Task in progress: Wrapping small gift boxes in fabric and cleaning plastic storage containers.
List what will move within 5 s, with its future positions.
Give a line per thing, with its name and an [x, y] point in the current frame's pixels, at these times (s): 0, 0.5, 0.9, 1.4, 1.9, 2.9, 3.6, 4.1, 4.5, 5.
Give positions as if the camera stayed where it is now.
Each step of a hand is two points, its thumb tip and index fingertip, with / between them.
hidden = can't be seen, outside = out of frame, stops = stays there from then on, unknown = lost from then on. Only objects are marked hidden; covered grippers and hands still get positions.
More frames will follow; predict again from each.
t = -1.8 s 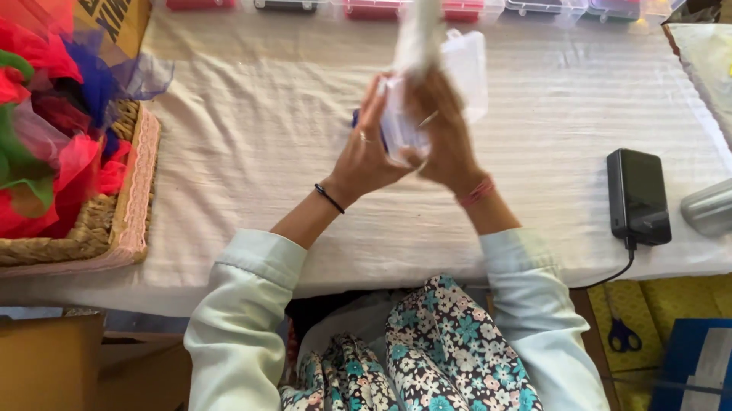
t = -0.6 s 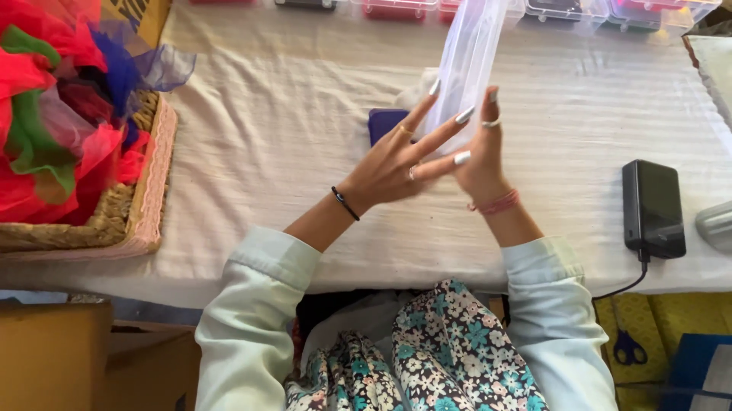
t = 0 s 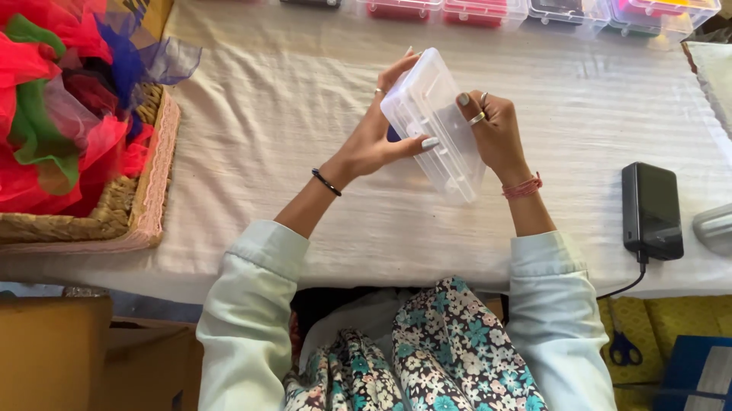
clear plastic hinged box: [435, 123] [417, 100] [423, 110] [395, 77] [405, 70] [441, 50] [435, 81] [395, 81] [415, 94] [413, 91]
white wiping cloth: [435, 73] [453, 57] [444, 35] [445, 66] [465, 58] [423, 101] [490, 92] [485, 113] [495, 102] [483, 85]
left hand: [432, 151]/[411, 56] [442, 152]/[397, 58] [442, 156]/[392, 69] [421, 113]/[331, 41] [409, 101]/[350, 55] [378, 84]/[408, 94] [393, 98]/[359, 47] [335, 62]/[339, 60] [352, 61]/[366, 74] [375, 77]/[380, 68]
right hand: [462, 97]/[469, 124] [443, 107]/[450, 80] [468, 115]/[447, 68] [459, 112]/[442, 83] [452, 113]/[441, 86] [396, 149]/[386, 123] [492, 87]/[506, 63] [470, 101]/[494, 82] [500, 90]/[516, 62] [503, 89]/[516, 75]

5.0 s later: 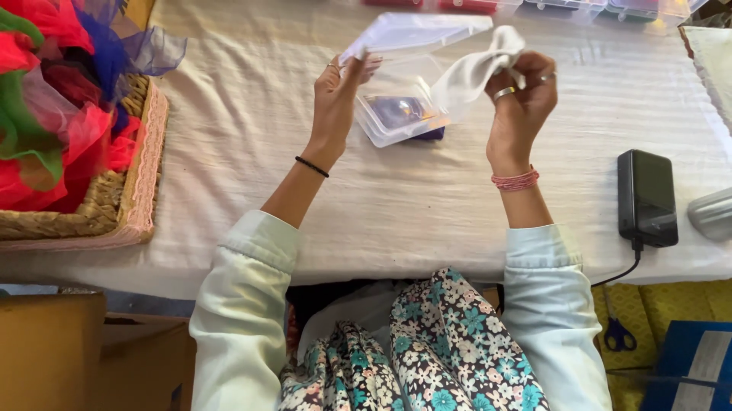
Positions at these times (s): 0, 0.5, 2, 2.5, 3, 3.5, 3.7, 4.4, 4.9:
clear plastic hinged box: [406, 78] [428, 78] [379, 50] [374, 53] [375, 49] [389, 57] [378, 54] [401, 70] [424, 78]
white wiping cloth: [478, 71] [472, 58] [425, 85] [424, 83] [430, 85] [435, 86] [383, 116] [396, 118] [409, 96]
left hand: [367, 62]/[372, 53] [396, 83]/[415, 84] [328, 55]/[354, 41] [320, 55]/[347, 38] [312, 47]/[341, 32] [328, 57]/[358, 45] [318, 52]/[345, 37] [347, 71]/[376, 65] [368, 83]/[389, 97]
right hand: [499, 76]/[513, 61] [445, 95]/[458, 49] [420, 123]/[402, 109] [403, 119]/[409, 110] [389, 133]/[401, 93] [402, 128]/[409, 92] [381, 158]/[383, 129] [401, 132]/[392, 121] [413, 125]/[399, 104]

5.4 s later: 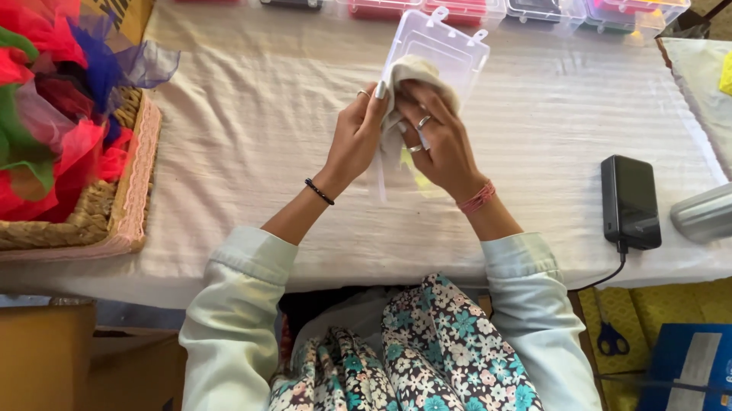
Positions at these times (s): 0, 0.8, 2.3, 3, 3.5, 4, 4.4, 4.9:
clear plastic hinged box: [429, 91] [399, 77] [410, 103] [387, 75] [425, 105] [405, 127] [409, 100] [378, 95]
white wiping cloth: [414, 89] [422, 86] [374, 110] [366, 83] [391, 101] [433, 100] [417, 79] [452, 54]
left hand: [378, 94]/[393, 88] [357, 91]/[378, 77] [345, 79]/[373, 89] [301, 75]/[335, 69] [354, 91]/[386, 98] [370, 92]/[398, 121] [355, 89]/[384, 109] [321, 68]/[369, 59]
right hand: [405, 126]/[395, 96] [412, 120]/[415, 95] [385, 152]/[373, 129] [375, 136]/[362, 108] [379, 136]/[373, 109] [422, 115]/[421, 78] [401, 132]/[399, 106] [445, 103]/[450, 79]

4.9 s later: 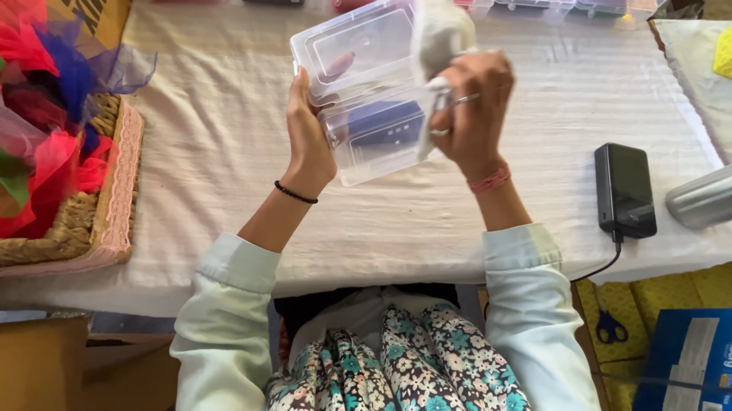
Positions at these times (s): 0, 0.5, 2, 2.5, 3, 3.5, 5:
clear plastic hinged box: [366, 94] [346, 74] [401, 118] [394, 101] [363, 82] [251, 22] [318, 108]
white wiping cloth: [440, 51] [388, 85] [456, 148] [397, 98] [457, 43] [531, 61] [502, 102]
folded purple fabric bundle: [385, 126] [385, 126] [385, 126] [385, 126] [385, 126] [385, 126] [380, 152]
left hand: [308, 67]/[357, 57] [268, 80]/[303, 70] [372, 103]/[387, 136] [340, 93]/[374, 95] [292, 74]/[335, 70] [311, 52]/[285, 38] [280, 104]/[247, 102]
right hand: [435, 101]/[439, 76] [359, 158]/[349, 136] [439, 92]/[437, 66] [358, 163]/[357, 118] [420, 103]/[424, 67] [520, 71]/[546, 56] [368, 154]/[375, 127]

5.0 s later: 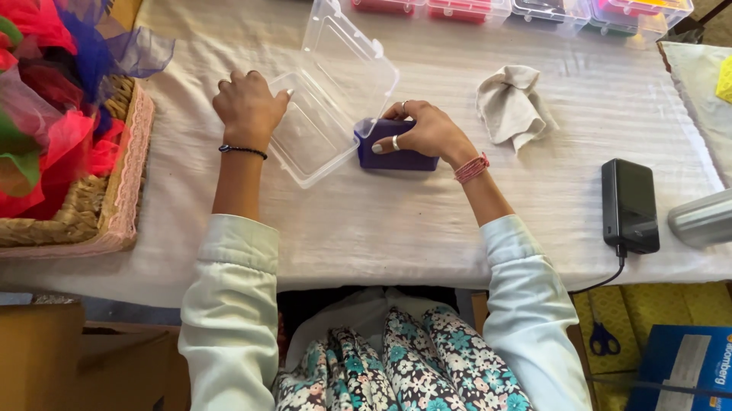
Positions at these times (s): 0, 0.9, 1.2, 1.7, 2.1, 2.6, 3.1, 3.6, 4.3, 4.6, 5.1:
clear plastic hinged box: [329, 100] [384, 89] [415, 91] [415, 91] [415, 91] [415, 91] [415, 91] [415, 91] [423, 100] [405, 133] [389, 141]
folded purple fabric bundle: [397, 146] [476, 107] [451, 110] [423, 117] [423, 95] [415, 93] [408, 125] [412, 147] [408, 140] stops
left hand: [290, 94]/[255, 90] [347, 119]/[318, 88] [385, 86]/[382, 61] [408, 117]/[407, 97] [396, 97]/[396, 91] [386, 94]/[378, 81] [381, 123]/[376, 105] [379, 144]/[377, 139] [374, 95]/[369, 104] [358, 53]/[351, 64] [386, 126]/[375, 84]
right hand: [378, 149]/[385, 123] [466, 104]/[471, 81] [433, 114]/[457, 85] [408, 123]/[427, 90] [405, 111]/[449, 60] [443, 90]/[438, 73] [439, 127]/[435, 111] [425, 141]/[430, 135] [477, 66]/[481, 56] [431, 114]/[435, 130] [404, 185]/[411, 144]

